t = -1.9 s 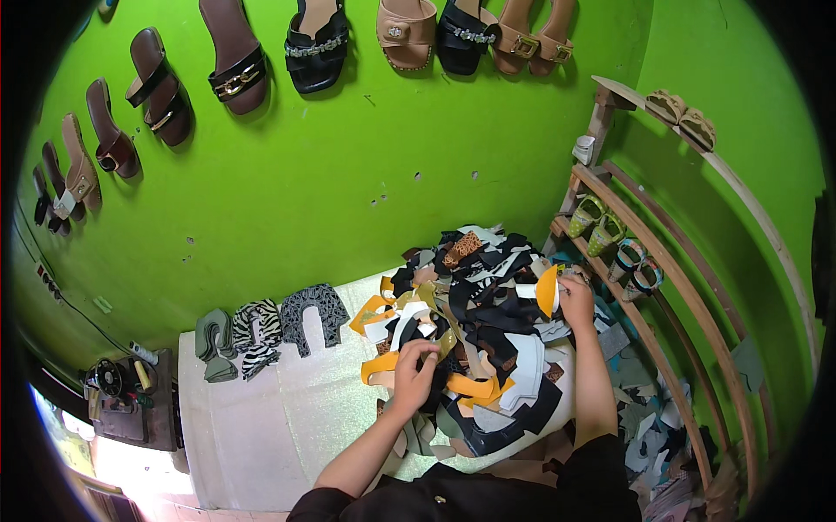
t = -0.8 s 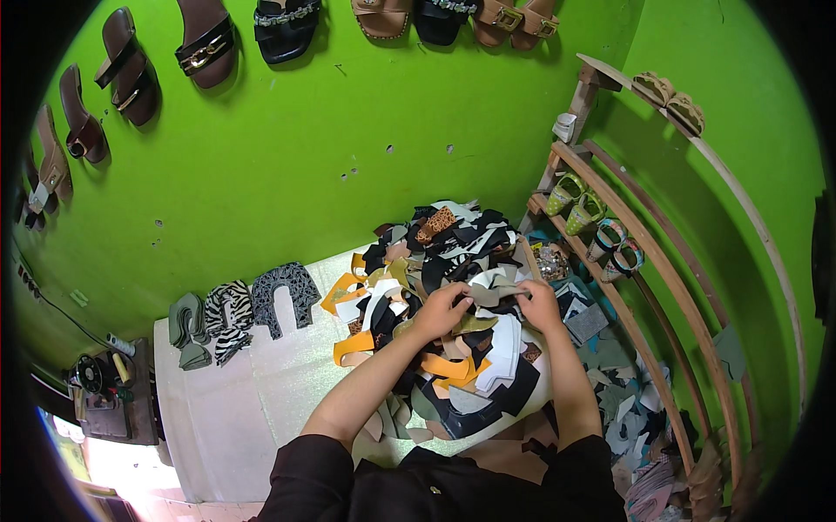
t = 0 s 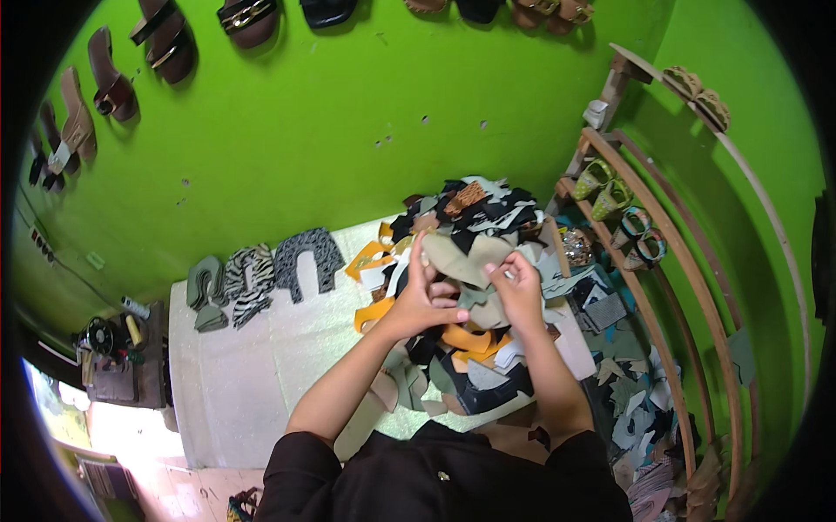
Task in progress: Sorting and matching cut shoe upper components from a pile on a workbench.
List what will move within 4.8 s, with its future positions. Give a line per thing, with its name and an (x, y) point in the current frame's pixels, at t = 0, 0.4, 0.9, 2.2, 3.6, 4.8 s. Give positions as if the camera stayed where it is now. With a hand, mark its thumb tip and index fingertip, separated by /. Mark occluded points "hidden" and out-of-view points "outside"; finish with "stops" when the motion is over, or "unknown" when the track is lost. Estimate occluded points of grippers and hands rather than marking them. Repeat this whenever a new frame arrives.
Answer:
grey-green curved upper piece: (464, 260) (374, 370) (395, 372) hidden hidden hidden
green half-moon piece: hidden hidden hidden hidden (453, 279) (468, 311)
left hand: (467, 313)/(422, 234) (353, 365)/(335, 336) (361, 362)/(358, 346) (446, 308)/(444, 288) (444, 293)/(450, 279) (471, 340)/(460, 287)
right hand: (488, 268)/(493, 264) (394, 366)/(398, 357) (442, 325)/(441, 317) (518, 265)/(512, 255) (529, 259)/(529, 248) (487, 316)/(463, 287)

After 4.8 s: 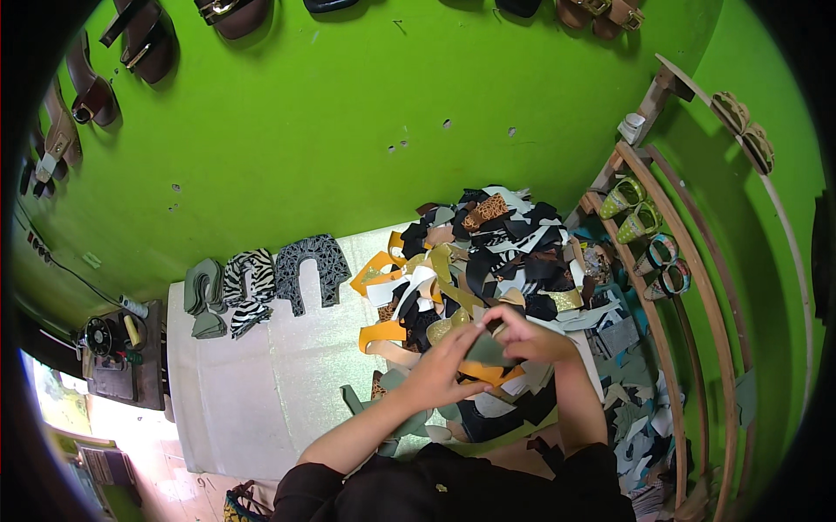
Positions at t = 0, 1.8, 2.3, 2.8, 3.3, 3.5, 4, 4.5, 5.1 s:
green U-shaped upper piece: hidden (548, 248) (545, 224) (474, 298) (352, 388) (344, 405) (328, 416) stops
left hand: (487, 382)/(482, 327) (457, 340)/(459, 317) (459, 336)/(461, 314) (474, 320)/(446, 259) (340, 395)/(350, 394) (339, 416)/(338, 407) (419, 360)/(414, 326) (461, 351)/(463, 322) (461, 349)/(464, 320)
right hand: (506, 354)/(483, 321) (553, 253)/(559, 252) (568, 232)/(569, 226) (488, 270)/(487, 261) (391, 417)/(384, 409) (397, 421)/(392, 418) (491, 259)/(489, 251) (471, 249)/(478, 246) (483, 202)/(485, 200)

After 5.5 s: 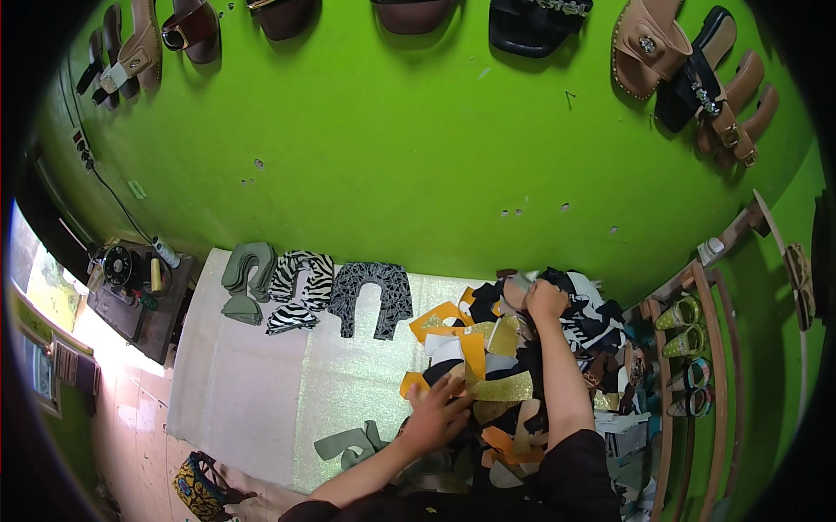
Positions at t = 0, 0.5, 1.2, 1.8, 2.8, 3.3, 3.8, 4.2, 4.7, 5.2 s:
green half-moon piece: (520, 283) (560, 284) (456, 433) (390, 452) hidden hidden hidden hidden hidden hidden
gold glitter piece: (504, 388) (504, 388) (504, 388) (504, 388) (530, 365) hidden hidden hidden hidden hidden
yellow curved upper piece: (413, 382) (413, 382) (413, 382) (413, 382) (413, 382) (413, 382) (470, 394) (460, 369) (550, 352) (563, 337)
wide yellow upper piece: hidden hidden hidden hidden hidden (529, 451) (529, 451) (529, 451) (526, 401) (557, 408)
bunch of black pieces: hidden hidden hidden hidden hidden hidden hidden hidden (471, 409) (469, 381)
left hand: (467, 418)/(476, 398) (434, 408)/(439, 387) (439, 432)/(444, 413) (374, 440)/(368, 422) (504, 362)/(518, 342) (501, 376)/(515, 352) (459, 413)/(458, 369) (449, 375)/(453, 357) (494, 373)/(479, 304) (476, 406)/(457, 351)
right hand: (532, 288)/(537, 290) (575, 288)/(570, 299) (464, 441)/(458, 432) (405, 459)/(415, 436) (528, 445)/(548, 433) (533, 385)/(562, 365) (540, 377)/(553, 360) (544, 401)/(561, 374) (564, 366)/(581, 348) (578, 372)/(629, 350)

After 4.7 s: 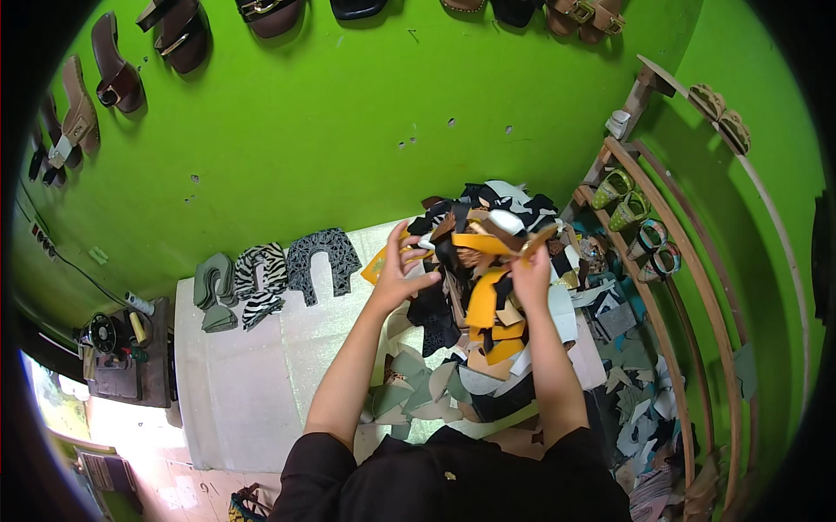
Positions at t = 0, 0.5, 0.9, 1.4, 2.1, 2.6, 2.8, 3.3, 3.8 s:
yellow curved upper piece: (483, 244) (490, 227) (490, 227) (490, 227) hidden hidden hidden hidden hidden
wide yellow upper piece: (483, 299) (518, 298) (520, 290) (519, 288) (526, 304) stops
bunch of black pieces: (434, 320) (437, 312) (429, 296) (412, 273) (501, 255) (493, 263) stops
heap of green pieces: (415, 389) (415, 389) (415, 389) (415, 389) (415, 389) (407, 389) (397, 394) (386, 403) (377, 404)
left hand: (438, 277)/(406, 225) (452, 331)/(415, 286) (429, 303)/(402, 258) (399, 285)/(397, 266) (498, 279)/(479, 226) (453, 396)/(441, 355) (432, 404)/(434, 378) (408, 394)/(410, 380) (371, 411)/(367, 389)
right hand: (507, 257)/(518, 238) (524, 259)/(562, 223) (506, 293)/(537, 259) (512, 297)/(531, 269) (545, 310)/(566, 288) (497, 394)/(507, 378) (472, 411)/(493, 372) (447, 406)/(456, 382) (413, 415)/(410, 403)

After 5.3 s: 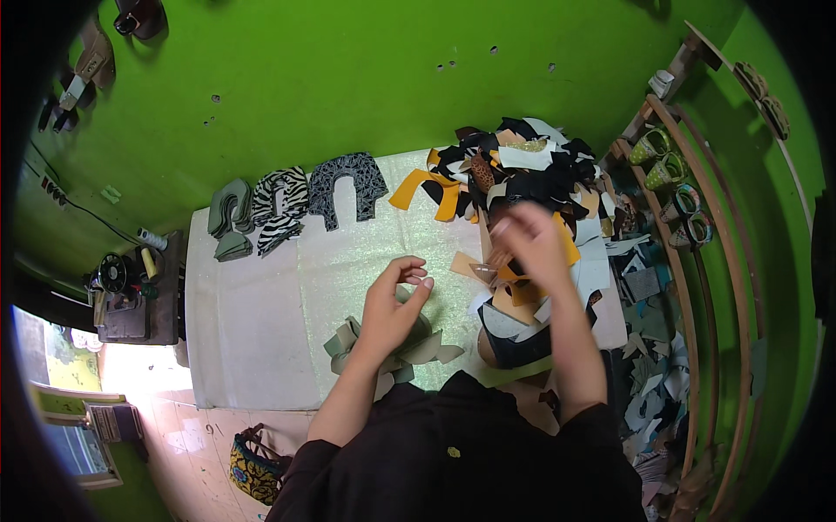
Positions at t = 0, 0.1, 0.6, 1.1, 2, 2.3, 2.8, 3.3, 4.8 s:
dark brown piece: (503, 222) (568, 172) hidden hidden hidden hidden hidden hidden hidden
bunch of black, grey and yellow pieces: (512, 326) (512, 326) (503, 319) (530, 322) (551, 326) (541, 332) (550, 168) (538, 179) (538, 179)
green half-moon piece: hidden hidden hidden hidden (512, 295) (442, 317) (384, 330) stops
left hand: (430, 283)/(422, 263) (446, 291)/(439, 273) (496, 342)/(486, 312) (510, 309)/(518, 298) (501, 294)/(504, 287) (435, 312)/(432, 318) (381, 312)/(377, 305) (503, 308)/(517, 295) (432, 329)/(430, 314)
right hand: (499, 228)/(497, 213) (560, 181)/(580, 157) (492, 343)/(515, 293) (535, 335)/(538, 315) (560, 333)/(566, 318) (562, 333)/(559, 311) (572, 193)/(577, 152) (536, 321)/(530, 299) (439, 348)/(437, 315)

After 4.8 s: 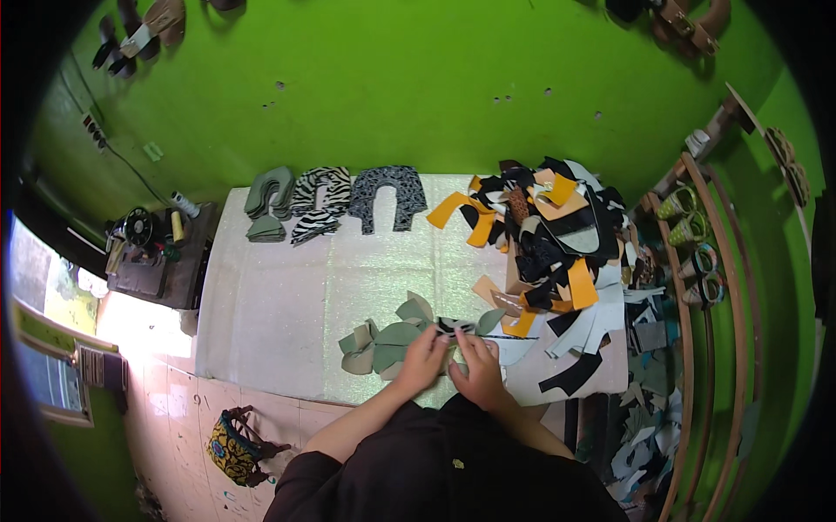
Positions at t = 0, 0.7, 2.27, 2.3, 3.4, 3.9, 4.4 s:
zebra-print half-moon piece: (455, 326) (350, 299) (317, 224) stops
small green half-moon piece: (490, 321) (490, 321) (376, 328) (382, 330) hidden hidden hidden
tan half-moon piece: (501, 374) (501, 374) hidden hidden (503, 325) (485, 317) hidden
left hand: (450, 343)/(450, 328) (343, 313)/(339, 282) (378, 321)/(375, 303) (387, 326)/(385, 307) (481, 323)/(481, 329) (474, 311)/(471, 282) (496, 330)/(500, 303)
right hand: (453, 362)/(458, 330) (365, 305)/(364, 310) (471, 348)/(490, 321) (484, 354)/(501, 326) (520, 364)/(521, 356) (518, 365)/(535, 349) (521, 331)/(538, 319)

